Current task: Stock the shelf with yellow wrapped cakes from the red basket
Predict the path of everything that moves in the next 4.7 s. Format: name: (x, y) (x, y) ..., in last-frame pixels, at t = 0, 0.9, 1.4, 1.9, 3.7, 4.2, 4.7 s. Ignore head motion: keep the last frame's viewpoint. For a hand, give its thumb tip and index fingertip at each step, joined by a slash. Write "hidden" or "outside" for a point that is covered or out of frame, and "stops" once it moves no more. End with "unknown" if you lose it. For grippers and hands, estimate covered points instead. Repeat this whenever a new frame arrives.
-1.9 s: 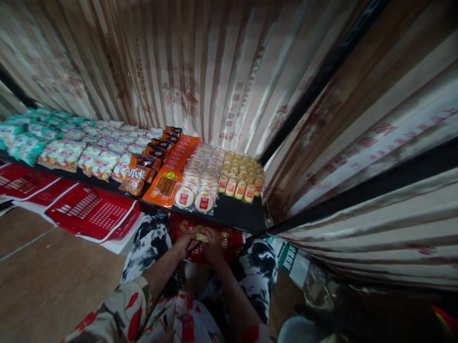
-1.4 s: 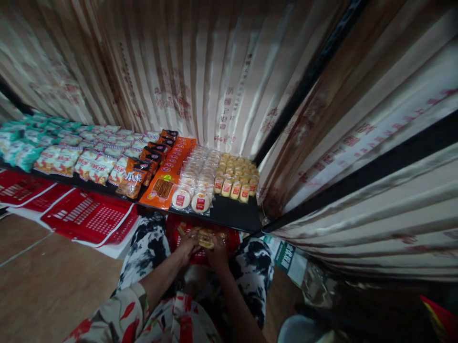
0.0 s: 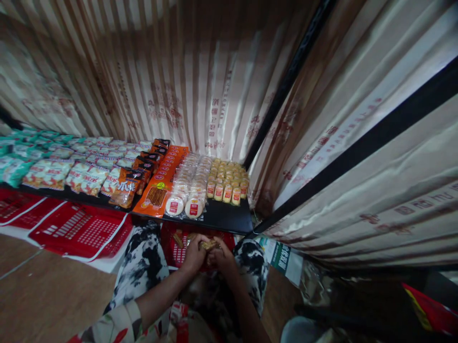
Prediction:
yellow wrapped cake: (208, 245) (219, 244) (224, 235) (231, 218) (247, 195) stops
left hand: (203, 250)/(208, 243) (219, 262)/(225, 258) (221, 257)/(230, 248) (226, 231)/(232, 227) (248, 212)/(255, 201) unknown
right hand: (214, 248)/(213, 238) (221, 245)/(221, 240) (226, 238)/(228, 233) (232, 223)/(236, 216) (241, 210)/(243, 198) unknown

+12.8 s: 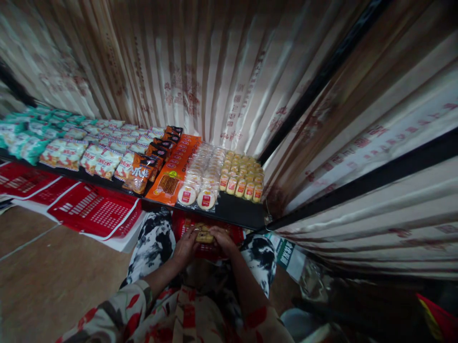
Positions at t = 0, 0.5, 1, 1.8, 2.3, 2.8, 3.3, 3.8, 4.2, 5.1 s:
yellow wrapped cake: (205, 237) (209, 236) (215, 228) (223, 217) (228, 206) (228, 196) (226, 191) stops
left hand: (196, 244)/(201, 232) (203, 241)/(207, 234) (207, 235)/(210, 229) (216, 223)/(220, 222) (217, 227)/(223, 219) (225, 222)/(228, 210) unknown
right hand: (210, 232)/(208, 234) (214, 229)/(212, 230) (222, 219)/(219, 227) (221, 224)/(220, 221) (228, 211)/(227, 208) (230, 200)/(228, 196) (229, 195)/(229, 191) (227, 197)/(229, 192) stops

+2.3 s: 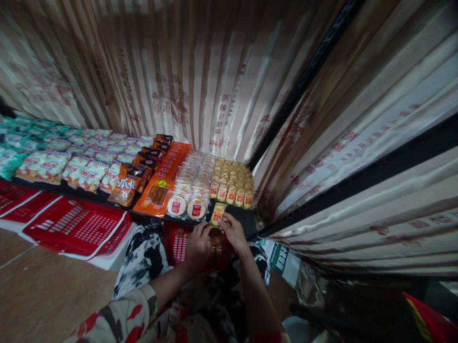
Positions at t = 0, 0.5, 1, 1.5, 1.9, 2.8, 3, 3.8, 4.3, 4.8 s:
yellow wrapped cake: (218, 214) (218, 204) (216, 199) stops
left hand: (207, 237)/(213, 228) (216, 231)/(219, 218) unknown
right hand: (218, 219)/(217, 216) (220, 208)/(218, 203) (219, 203)/(219, 198) (218, 204)/(219, 200) (218, 206)/(218, 198) (219, 208)/(217, 199) (218, 208)/(216, 200) (198, 210)/(204, 200) stops

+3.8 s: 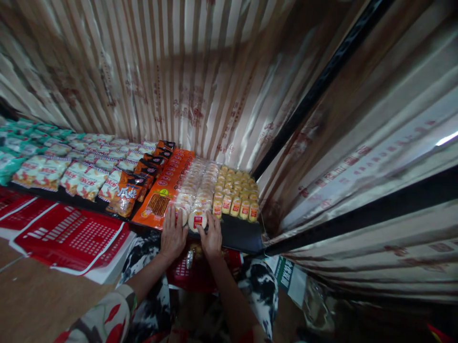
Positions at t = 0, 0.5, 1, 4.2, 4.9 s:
right hand: (200, 223)/(207, 212) (199, 221)/(206, 210) (201, 225)/(206, 212) (190, 251)/(187, 255) unknown

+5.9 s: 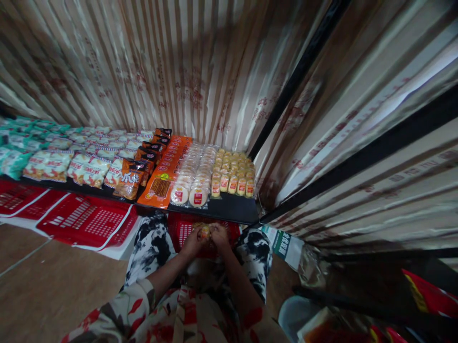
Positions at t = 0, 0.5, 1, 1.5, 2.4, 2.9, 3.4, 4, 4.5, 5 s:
yellow wrapped cake: (205, 232) (211, 229) (217, 218) (219, 214) (229, 199) (228, 191) (228, 190) (226, 189) stops
left hand: (207, 238)/(204, 228) (212, 236)/(211, 225) (218, 225)/(216, 214) (219, 217)/(218, 209) (218, 213)/(223, 201) (218, 210)/(222, 195) (218, 210)/(223, 197) (220, 208)/(224, 198) stops

